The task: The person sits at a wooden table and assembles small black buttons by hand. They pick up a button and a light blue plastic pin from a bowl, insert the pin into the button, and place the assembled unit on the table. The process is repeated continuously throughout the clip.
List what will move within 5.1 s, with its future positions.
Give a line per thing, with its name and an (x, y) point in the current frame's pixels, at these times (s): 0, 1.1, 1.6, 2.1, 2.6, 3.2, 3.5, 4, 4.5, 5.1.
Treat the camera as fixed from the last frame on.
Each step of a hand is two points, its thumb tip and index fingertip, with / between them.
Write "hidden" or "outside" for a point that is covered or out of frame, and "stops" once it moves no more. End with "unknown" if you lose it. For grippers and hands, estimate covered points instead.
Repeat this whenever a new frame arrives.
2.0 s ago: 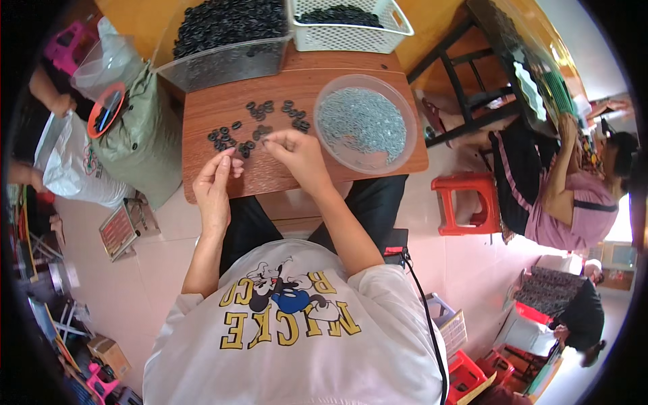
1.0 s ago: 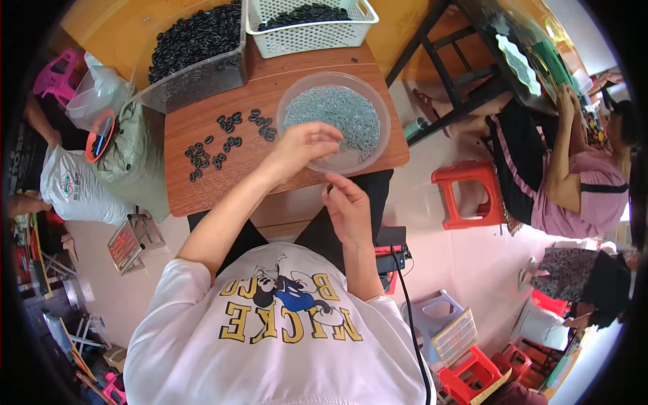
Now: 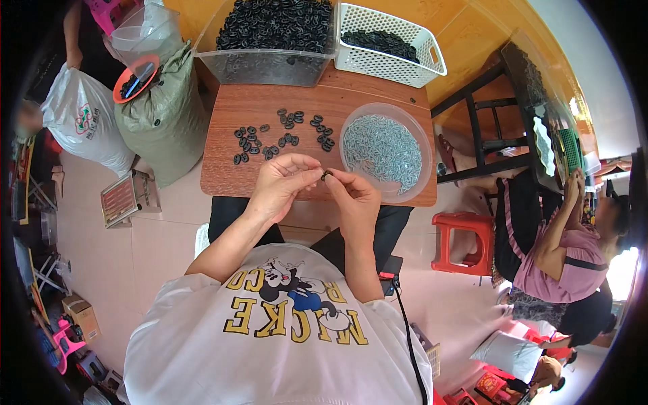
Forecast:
black oval button half: (325, 175) (317, 189) (317, 185) (313, 181) (310, 178) (306, 180) (309, 182) (303, 185) stops
black oval button half: (268, 155) (268, 155) (268, 155) (271, 158) (297, 170) (307, 167) (303, 169) (299, 172) (305, 178) (304, 178)
small light blue pins: (322, 173) (314, 190) (312, 183) (308, 178) (308, 174) hidden hidden hidden hidden hidden
left hand: (314, 173)/(316, 165) (308, 190)/(311, 179) (270, 160)/(267, 150) (268, 161)/(270, 150) (290, 169)/(296, 164) (296, 168)/(299, 166) (295, 167)/(299, 161) (294, 174)/(298, 162) (297, 183)/(304, 172) (296, 183)/(301, 176)
right hand: (329, 179)/(330, 170) (319, 195)/(319, 190) (319, 187)/(320, 182) (316, 183)/(315, 177) (314, 180)/(313, 175) (311, 182)/(312, 176) (315, 182)/(314, 178) (309, 186)/(309, 182) (311, 186)/(311, 184) (310, 187)/(312, 169)

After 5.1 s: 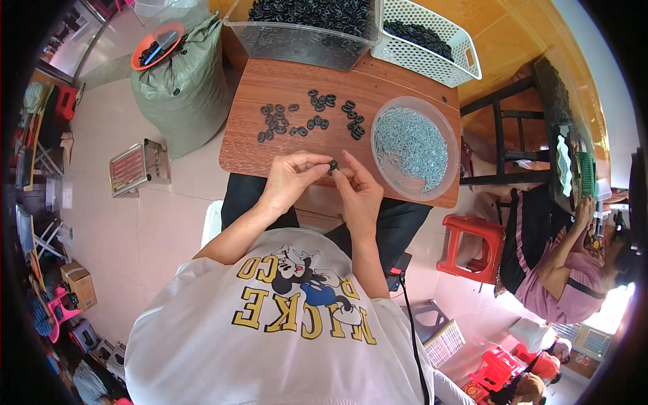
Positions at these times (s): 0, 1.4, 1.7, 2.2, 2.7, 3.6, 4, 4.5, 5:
black oval button half: (331, 169) (347, 138) hidden hidden hidden hidden hidden hidden hidden
black oval button half: (333, 164) (347, 138) hidden hidden hidden hidden hidden hidden hidden
black oval button half: (293, 131) (293, 131) (293, 131) hidden hidden (361, 216) (380, 194) (359, 180) (360, 184)
small light blue pins: hidden hidden hidden hidden hidden hidden (377, 171) (355, 175) (355, 181)
left hand: (324, 168)/(329, 162) (318, 168)/(316, 136) (283, 159)/(285, 142) (269, 159)/(276, 152) (326, 154)/(329, 151) (395, 170)/(395, 166) (371, 168)/(376, 166) (346, 172)/(349, 164) (345, 177)/(350, 170)
right hand: (338, 174)/(341, 156) (358, 139)/(357, 134) (378, 71)/(382, 60) (298, 131)/(293, 125) (336, 178)/(340, 173) (358, 218)/(359, 214) (378, 197)/(381, 186) (359, 183)/(359, 176) (360, 189)/(360, 181)

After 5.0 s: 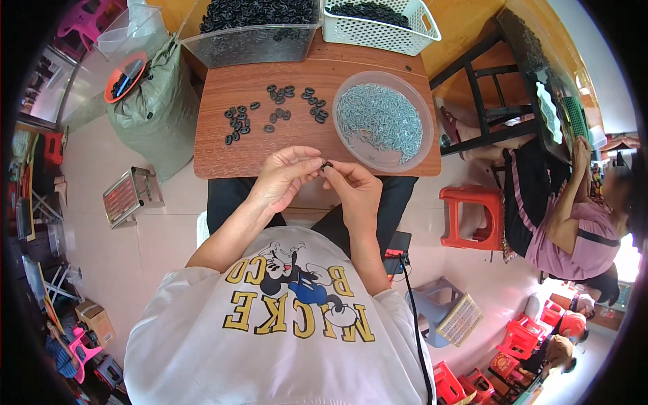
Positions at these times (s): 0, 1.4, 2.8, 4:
black oval button half: (326, 165) (314, 175) (306, 168) (310, 144)
black oval button half: (269, 129) (269, 129) (269, 129) (291, 137)
small light blue pins: (323, 163) (312, 172) hidden (307, 142)
left hand: (312, 161)/(316, 153) (305, 173)/(308, 164) (278, 157)/(279, 146) (283, 140)/(289, 130)
right hand: (328, 170)/(327, 162) (317, 179)/(318, 175) (316, 173)/(314, 169) (314, 147)/(313, 142)

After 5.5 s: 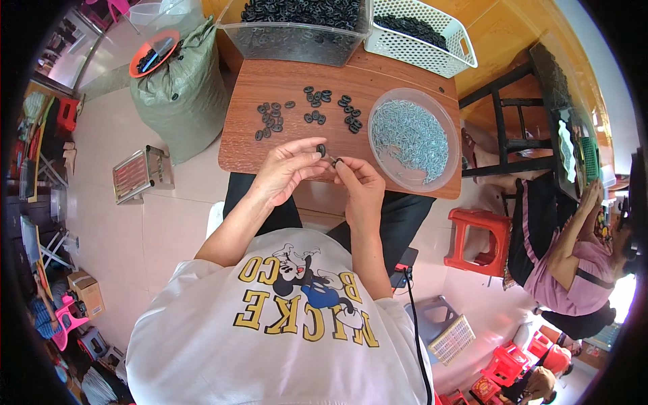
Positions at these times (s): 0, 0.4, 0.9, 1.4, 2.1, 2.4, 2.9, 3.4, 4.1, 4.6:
black oval button half: (336, 162) (331, 163) (328, 162) (330, 163) (328, 166) (326, 166) (322, 162) hidden hidden hidden
black oval button half: (321, 150) (322, 149) (330, 154) (331, 160) (328, 165) (326, 166) (322, 162) hidden hidden hidden
left hand: (315, 153)/(319, 145) (313, 147)/(321, 141) (321, 155)/(327, 149) (323, 164)/(328, 153) (321, 174)/(328, 159) (319, 173)/(325, 160) (315, 169)/(317, 144) (268, 137)/(275, 125) (241, 181)/(242, 183) (232, 192)/(231, 192)
right hand: (340, 166)/(339, 160) (335, 166)/(335, 161) (333, 167)/(333, 163) (331, 171)/(335, 153) (330, 174)/(334, 158) (328, 174)/(332, 159) (327, 169)/(326, 160) (333, 172)/(329, 166) (328, 205)/(333, 205) (316, 213)/(321, 213)

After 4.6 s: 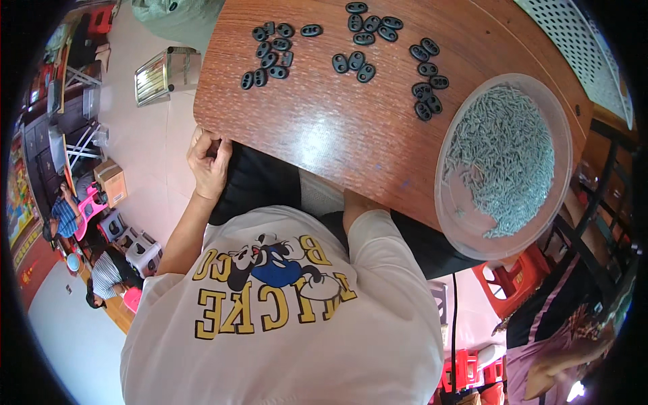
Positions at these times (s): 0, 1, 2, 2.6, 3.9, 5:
left hand: (226, 136)/(225, 136) (234, 139)/(229, 141) (228, 144)/(225, 141) (224, 145)/(222, 139) (246, 126)/(241, 130) (245, 154)/(247, 151)
right hand: (353, 155)/(360, 156) (356, 145)/(363, 145) (353, 149)/(357, 148) (356, 148)/(359, 146) (365, 48)/(390, 19) (311, 55)/(316, 47)

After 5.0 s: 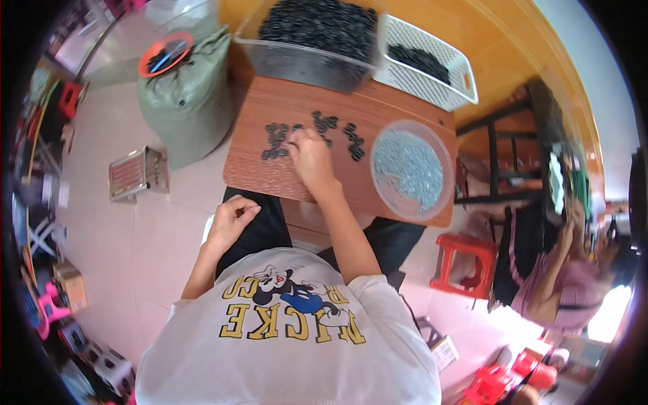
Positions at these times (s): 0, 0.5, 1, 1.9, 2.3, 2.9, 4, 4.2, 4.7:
black oval button half: (282, 152) (345, 213) (364, 232) (373, 200) (337, 185) (337, 186) (330, 192) (334, 191) (332, 180)
black oval button half: hidden (282, 153) (282, 153) (282, 153) (282, 153) (282, 153) (282, 153) (283, 155) (315, 167)
small light blue pins: hidden hidden hidden (362, 181) (333, 181) (335, 185) (325, 190) (328, 189) (329, 176)
left hand: (256, 210)/(255, 210) (354, 200)/(354, 195) (398, 195)/(400, 193) (355, 180)/(360, 179) (324, 180)/(326, 175) (329, 185)/(329, 181) (310, 182)/(309, 176) (280, 160)/(285, 150) (305, 169)/(310, 162)
right hand: (293, 144)/(295, 139) (346, 216)/(345, 209) (365, 236)/(367, 225) (372, 206)/(373, 198) (338, 190)/(339, 183) (337, 193)/(338, 187) (331, 197)/(332, 192) (334, 195)/(335, 189) (335, 183)/(334, 175)

